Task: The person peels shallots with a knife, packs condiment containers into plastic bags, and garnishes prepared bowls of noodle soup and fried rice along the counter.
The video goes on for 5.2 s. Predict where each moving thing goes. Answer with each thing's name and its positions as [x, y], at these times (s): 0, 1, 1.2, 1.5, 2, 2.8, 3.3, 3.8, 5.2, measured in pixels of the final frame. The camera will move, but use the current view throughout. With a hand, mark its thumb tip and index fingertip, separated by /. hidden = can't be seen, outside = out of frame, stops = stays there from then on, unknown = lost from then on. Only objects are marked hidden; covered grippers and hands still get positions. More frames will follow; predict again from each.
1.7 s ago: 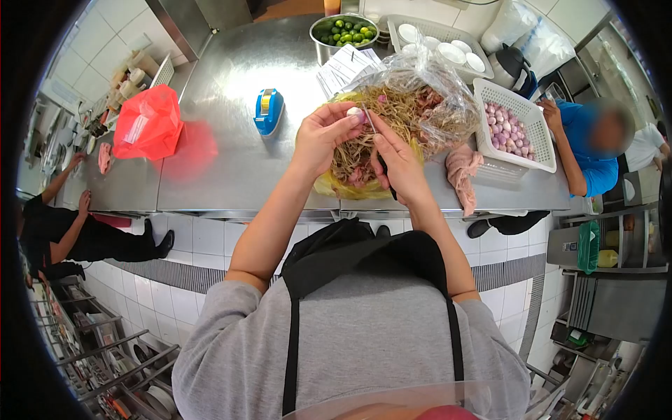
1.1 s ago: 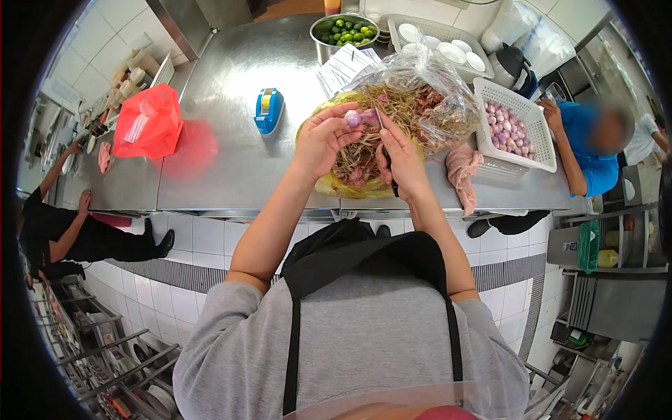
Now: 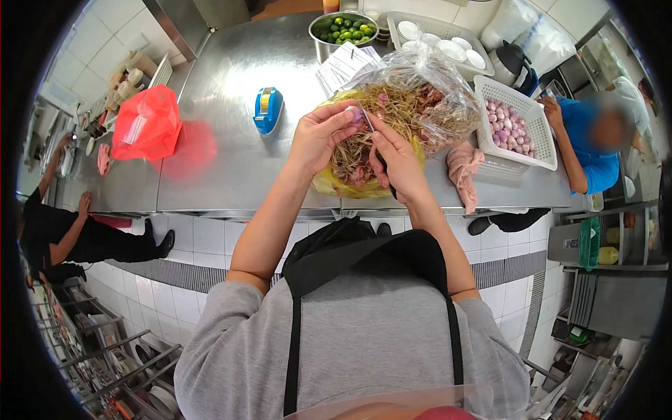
black-handled knife: [378, 148] [385, 139] [415, 125] [465, 129] [430, 145] [415, 163] [416, 158] [419, 160] [380, 143]
left hand: [347, 110]/[352, 101] [511, 54]/[504, 41] outside [413, 146]/[422, 127] [380, 142]/[381, 136] [386, 129]/[396, 123] [388, 125]/[395, 123] [397, 121]/[400, 111] [355, 116]/[361, 96]
right hand: [374, 132]/[367, 113] [378, 137]/[388, 120] [396, 112]/[399, 118] [445, 118]/[444, 121] [415, 138]/[415, 138] [400, 157]/[401, 154] [401, 152]/[399, 153] [407, 152]/[405, 151] [383, 120]/[373, 117]

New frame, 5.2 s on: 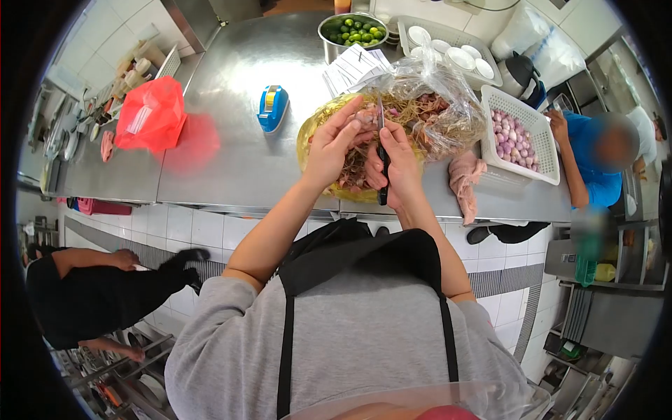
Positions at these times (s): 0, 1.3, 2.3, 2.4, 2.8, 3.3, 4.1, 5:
black-handled knife: [381, 149] [373, 147] [371, 141] [374, 140] [382, 140] [368, 132] [367, 138] [382, 152]
small purple shallot: [366, 119] [333, 114] [360, 118] [356, 116] [356, 113] [354, 116] [354, 119] [348, 114]
left hand: [358, 121]/[365, 101] [325, 109]/[331, 95] [358, 127]/[359, 107] [347, 116]/[356, 101] [350, 115]/[351, 98] [356, 122]/[354, 103] [355, 124]/[355, 107] [350, 116]/[352, 100]
right hand: [385, 126]/[376, 123] [370, 128]/[367, 109] [377, 120]/[369, 125] [379, 119]/[372, 125] [388, 120]/[382, 126] [368, 134]/[367, 110] [370, 137]/[369, 118] [377, 134]/[375, 111]

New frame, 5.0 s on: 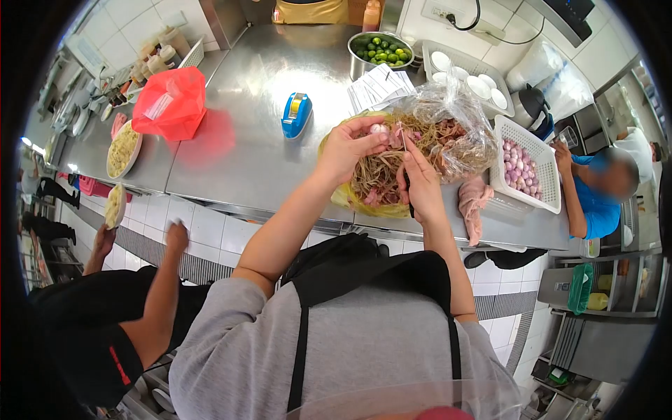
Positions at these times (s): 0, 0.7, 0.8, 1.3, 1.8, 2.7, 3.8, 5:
black-handled knife: [406, 170] [405, 169] [401, 170] [399, 168] [393, 155] [397, 162] [399, 154] [407, 164]
left hand: [381, 133]/[383, 117] [378, 134]/[381, 116] [380, 135]/[382, 117] [384, 137]/[386, 118] [382, 141]/[386, 120] [387, 143]/[387, 125] [376, 135]/[380, 120] [367, 128]/[375, 117]

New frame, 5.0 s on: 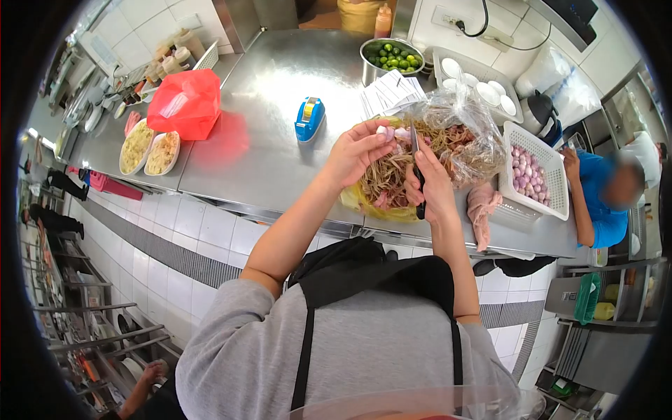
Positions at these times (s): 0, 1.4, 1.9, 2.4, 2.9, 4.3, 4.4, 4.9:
black-handled knife: [416, 167] [440, 144] [475, 161] [552, 186] [535, 189] stops
small purple shallot: [384, 133] [396, 132] [427, 115] hidden hidden hidden hidden hidden
yellow plastic bag of shallot peels: [384, 176] [395, 176] [429, 183] [429, 183] [423, 196] [424, 214] stops
stack of white paper tubs: hidden hidden hidden hidden hidden [437, 235] [434, 242] [422, 254]
left hand: [378, 132]/[386, 121] [406, 132]/[405, 129] [434, 99]/[437, 108] [537, 157]/[537, 151] [479, 173]/[463, 154] [416, 293]/[402, 289] [418, 270]/[401, 269] [424, 251]/[404, 255]
right hand: [421, 151]/[414, 134] [421, 136]/[423, 134] [472, 166]/[483, 142] [549, 189]/[556, 173] [513, 202]/[510, 206] [443, 230]/[445, 222] [445, 233]/[448, 225] [431, 250]/[442, 223]

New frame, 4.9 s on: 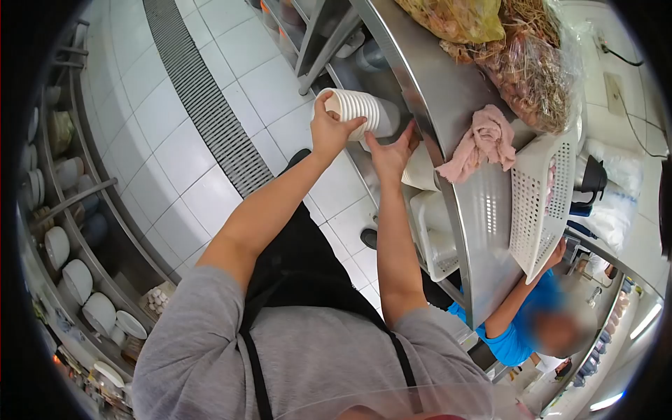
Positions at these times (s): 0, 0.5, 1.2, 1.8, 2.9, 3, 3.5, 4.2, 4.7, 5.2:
stack of white paper tubs: [359, 114] [362, 101] [368, 100] [368, 96] [386, 105] [392, 101] stops
single white paper tub: hidden hidden hidden hidden [374, 292] [352, 304] [326, 413] outside hidden hidden
left hand: [363, 117]/[336, 99] [353, 102]/[351, 96] [377, 101]/[332, 71] [370, 101]/[332, 64] [379, 104]/[377, 101] [375, 128]/[374, 124] [353, 399]/[335, 401] [364, 377]/[362, 367] [389, 380]/[394, 372] [383, 351]/[414, 304]
right hand: [370, 130]/[415, 119] [374, 117]/[402, 100] [378, 109]/[389, 101] [369, 108]/[387, 104] [361, 299]/[381, 304] [347, 323]/[357, 319] outside outside [358, 384]/[367, 382] [288, 359]/[310, 357]

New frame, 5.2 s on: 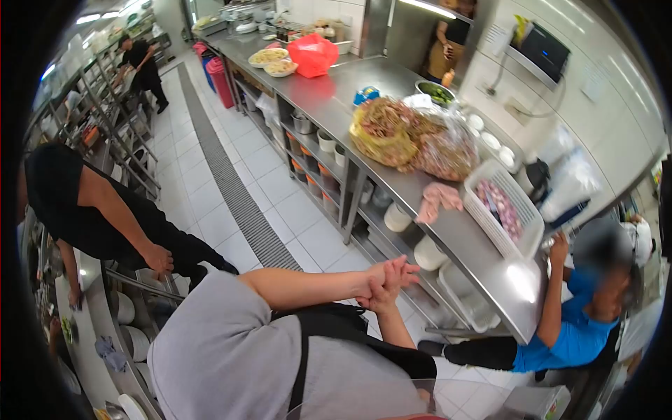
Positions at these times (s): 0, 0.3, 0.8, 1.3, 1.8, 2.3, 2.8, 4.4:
left hand: [399, 267]/[417, 266] [316, 167]/[343, 179] [274, 103]/[278, 104] [240, 96]/[243, 97] [247, 65]/[248, 70] [257, 61]/[261, 64] [253, 56]/[252, 60] unknown
right hand: [355, 295]/[365, 274] [342, 184]/[347, 182] [398, 79]/[401, 80] [380, 86]/[383, 88] [288, 70]/[290, 73] [283, 69]/[286, 70] [287, 57]/[294, 54] unknown

